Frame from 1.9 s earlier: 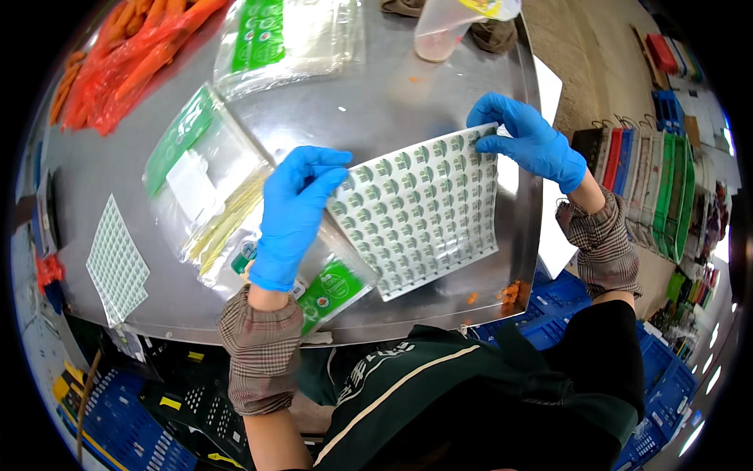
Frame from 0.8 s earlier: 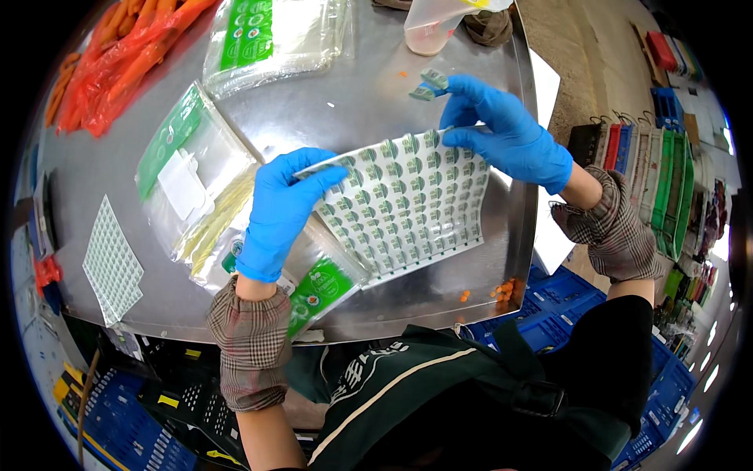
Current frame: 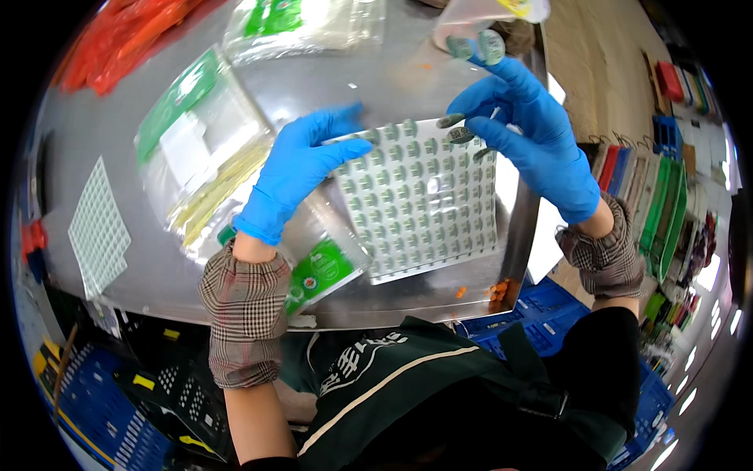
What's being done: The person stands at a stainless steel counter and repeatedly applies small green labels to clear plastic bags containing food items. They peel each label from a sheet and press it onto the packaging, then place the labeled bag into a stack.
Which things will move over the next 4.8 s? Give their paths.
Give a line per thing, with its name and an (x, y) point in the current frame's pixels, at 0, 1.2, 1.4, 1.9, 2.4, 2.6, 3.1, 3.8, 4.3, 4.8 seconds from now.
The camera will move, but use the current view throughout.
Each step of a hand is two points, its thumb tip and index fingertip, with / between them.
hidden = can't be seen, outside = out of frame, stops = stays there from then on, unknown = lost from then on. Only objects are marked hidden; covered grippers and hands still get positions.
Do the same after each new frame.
white sheet of green stickers: (424, 200) (366, 202) (366, 202) (366, 202) (366, 202) (366, 202) (366, 202) (414, 201) (403, 206) (387, 212)
clear bag with green band: (294, 241) (294, 241) (276, 220) hidden hidden hidden hidden hidden hidden hidden
clear bag with green band: hidden hidden (243, 295) (239, 260) hidden hidden hidden hidden hidden hidden
clear bag with green band: hidden hidden hidden hidden (274, 243) (258, 228) hidden hidden hidden hidden
clear bag with green band: hidden hidden hidden hidden hidden (254, 285) (269, 243) (205, 139) stops
left hand: (359, 137)/(351, 109) (242, 283)/(237, 273) (220, 275)/(219, 264) (240, 277)/(237, 267) (251, 280)/(243, 273) (212, 271)/(216, 266) (224, 274)/(226, 266) (367, 159)/(364, 165) (355, 153)/(361, 158) (330, 130)/(345, 140)
right hand: (471, 131)/(455, 65) (283, 235)/(249, 219) (285, 246)/(264, 218) (281, 232)/(277, 217) (288, 231)/(289, 218) (285, 227)/(296, 230) (328, 177)/(346, 175) (422, 136)/(427, 122) (355, 138)/(309, 126) (369, 159)/(328, 136)

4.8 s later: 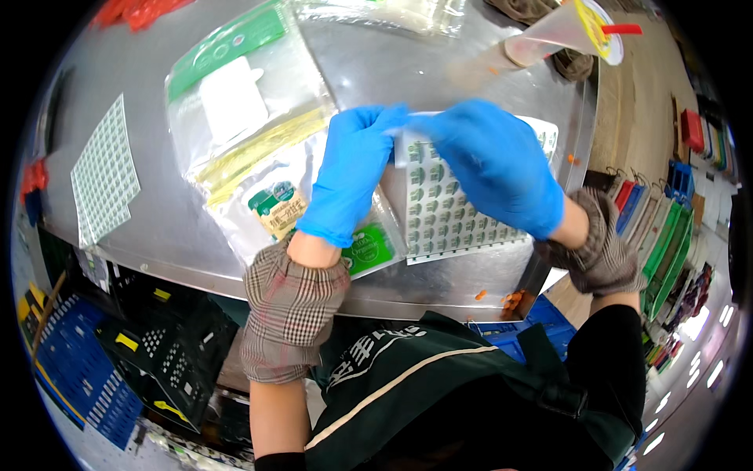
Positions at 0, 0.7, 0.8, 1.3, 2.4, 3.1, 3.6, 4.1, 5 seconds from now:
white sheet of green stickers: (459, 206) (433, 210) (433, 210) (433, 210) (433, 210) (433, 210) (433, 210) (433, 210) (490, 193)
clear bag with green band: (288, 214) (288, 214) (288, 214) (288, 214) (233, 169) hidden hidden hidden hidden
left hand: (402, 110)/(409, 123) (263, 259)/(268, 237) (303, 244)/(312, 220) (417, 184)/(432, 152) (200, 242)/(200, 230) (246, 261)/(243, 247) (250, 260)/(244, 244) (209, 239)/(212, 230) (443, 165)/(436, 127)
right hand: (442, 148)/(416, 115) (430, 116)/(414, 69) (442, 107)/(395, 75) (443, 125)/(391, 97) (342, 215)/(346, 166) (330, 224)/(332, 200) (331, 219)/(340, 210) (330, 225)/(343, 223) (518, 147)/(517, 128)

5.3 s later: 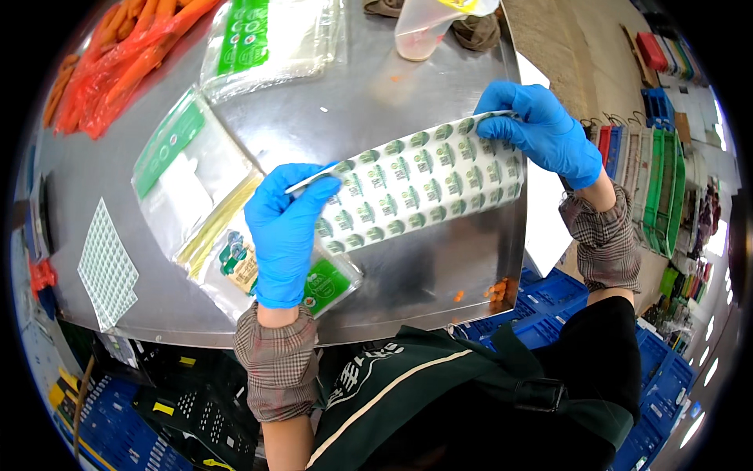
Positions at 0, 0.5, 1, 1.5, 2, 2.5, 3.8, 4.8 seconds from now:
white sheet of green stickers: (418, 183) (412, 193) (404, 221) (394, 202) (360, 191) stops
clear bag with green band: (253, 261) (253, 261) (253, 261) (253, 261) (253, 261) (271, 270) hidden hidden
left hand: (324, 181)/(319, 169) (329, 157)/(328, 158) (330, 152)/(330, 157) (327, 155)/(326, 162) (276, 196)/(270, 179) (255, 313)/(247, 295) (228, 303)/(229, 298) (250, 311)/(245, 304)
right hand: (477, 134)/(476, 126) (485, 132)/(491, 126) (488, 120)/(482, 100) (430, 136)/(376, 118) (385, 181)/(370, 120) (283, 264)/(249, 254) (281, 264)/(275, 252) (285, 260)/(302, 255)

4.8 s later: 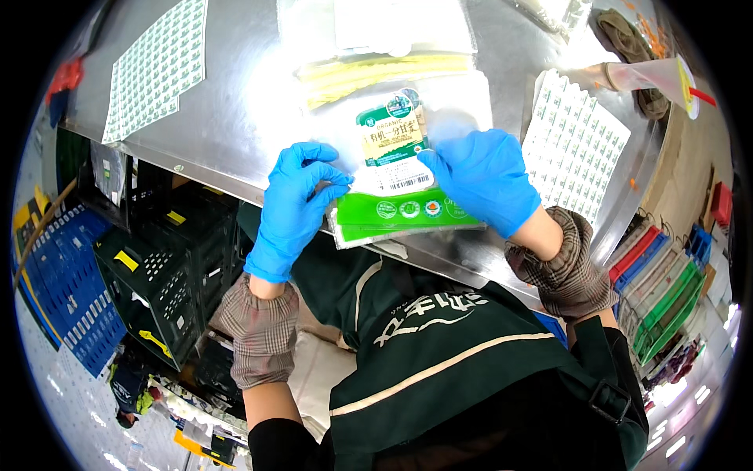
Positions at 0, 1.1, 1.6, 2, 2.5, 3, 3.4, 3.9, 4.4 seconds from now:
white sheet of green stickers: (573, 147) (584, 169) (573, 182) (565, 154) stops
clear bag with green band: (400, 155) (370, 13) (370, 13) (370, 13) (370, 13) hidden hidden hidden hidden
clear bag with green band: hidden (437, 145) (437, 145) (437, 145) (397, 156) hidden hidden hidden hidden
left hand: (340, 185)/(342, 173) (549, 101)/(538, 98) (536, 77)/(538, 94) (475, 76)/(475, 52) (334, 173)/(336, 165) (338, 184)/(338, 168) (348, 193)/(347, 173) (345, 187)/(342, 163) (335, 178)/(332, 161)
right hand: (435, 153)/(454, 160) (607, 131)/(611, 122) (563, 108)/(556, 63) (530, 146)/(534, 80) (456, 150)/(460, 105) (450, 155)/(454, 124) (437, 150)/(445, 132) (433, 149)/(449, 143) (434, 157)/(451, 162)

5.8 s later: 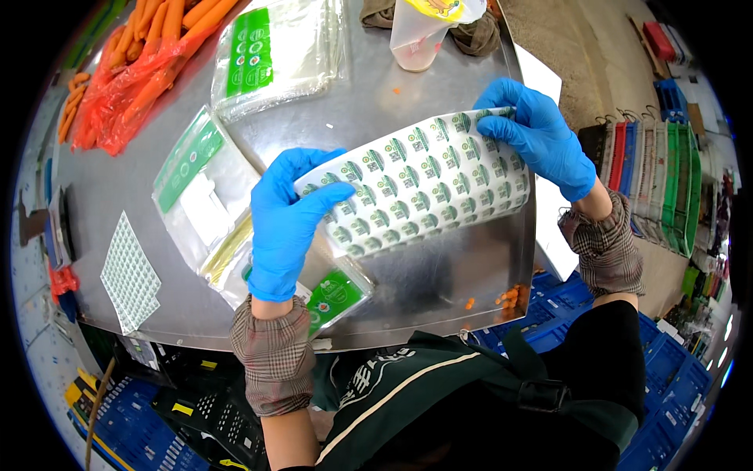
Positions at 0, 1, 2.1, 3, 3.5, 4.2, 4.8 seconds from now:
white sheet of green stickers: (418, 183) (375, 233) (344, 221) (344, 221) (344, 221) (344, 221) (388, 194)
clear bag with green band: (308, 283) (308, 283) (297, 271) hidden hidden hidden hidden
clear bag with green band: hidden hidden hidden hidden hidden (301, 268) (209, 194)
left hand: (337, 172)/(331, 162) (306, 191)/(309, 192) (269, 317)/(264, 308) (254, 321)/(247, 310) (239, 317)/(231, 307) (270, 316)/(263, 309) (194, 271)/(178, 259)
right hand: (476, 130)/(471, 121) (393, 166)/(351, 153) (294, 269)/(256, 261) (303, 278)/(296, 258) (294, 278)/(294, 274) (305, 269)/(321, 264) (402, 141)/(391, 119)

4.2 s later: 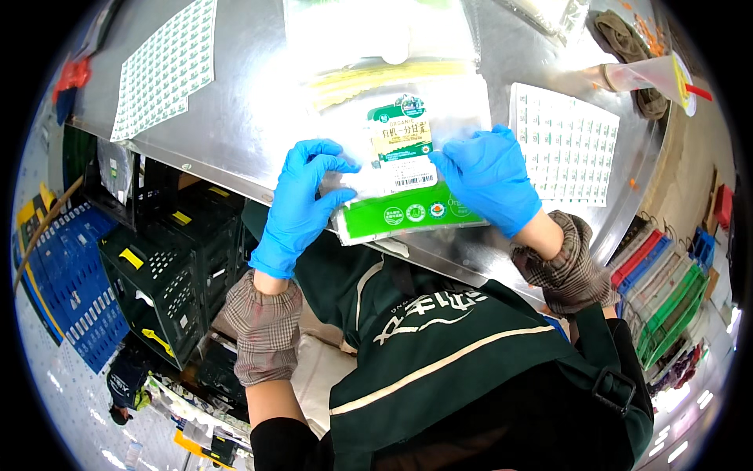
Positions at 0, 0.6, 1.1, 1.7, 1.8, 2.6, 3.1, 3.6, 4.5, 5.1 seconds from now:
white sheet of green stickers: (565, 146) (570, 152) (611, 169) (603, 164) (615, 170) (513, 144) stops
clear bag with green band: (406, 155) (386, 14) (386, 14) (386, 14) (386, 14) (386, 14) hidden hidden hidden hidden
clear bag with green band: hidden (414, 147) (414, 147) (414, 147) (414, 147) (414, 147) (386, 95) hidden hidden hidden
clear bag with green band: hidden hidden hidden hidden hidden hidden hidden hidden (403, 155) (381, 27)
left hand: (347, 186)/(346, 172) (327, 66)/(313, 39) (563, 118)/(564, 99) (557, 100)/(549, 109) (559, 100)/(553, 111) (368, 137)/(372, 102) (305, 155)/(305, 142) (315, 155)/(318, 146) (345, 185)/(346, 173) (343, 177)/(344, 166)
right hand: (439, 157)/(457, 164) (581, 122)/(585, 102) (606, 148)/(610, 136) (614, 132)/(619, 126) (590, 116)/(591, 87) (470, 160)/(478, 99) (495, 146)/(529, 107) (480, 146)/(501, 120) (428, 149)/(447, 146) (458, 147)/(473, 160)

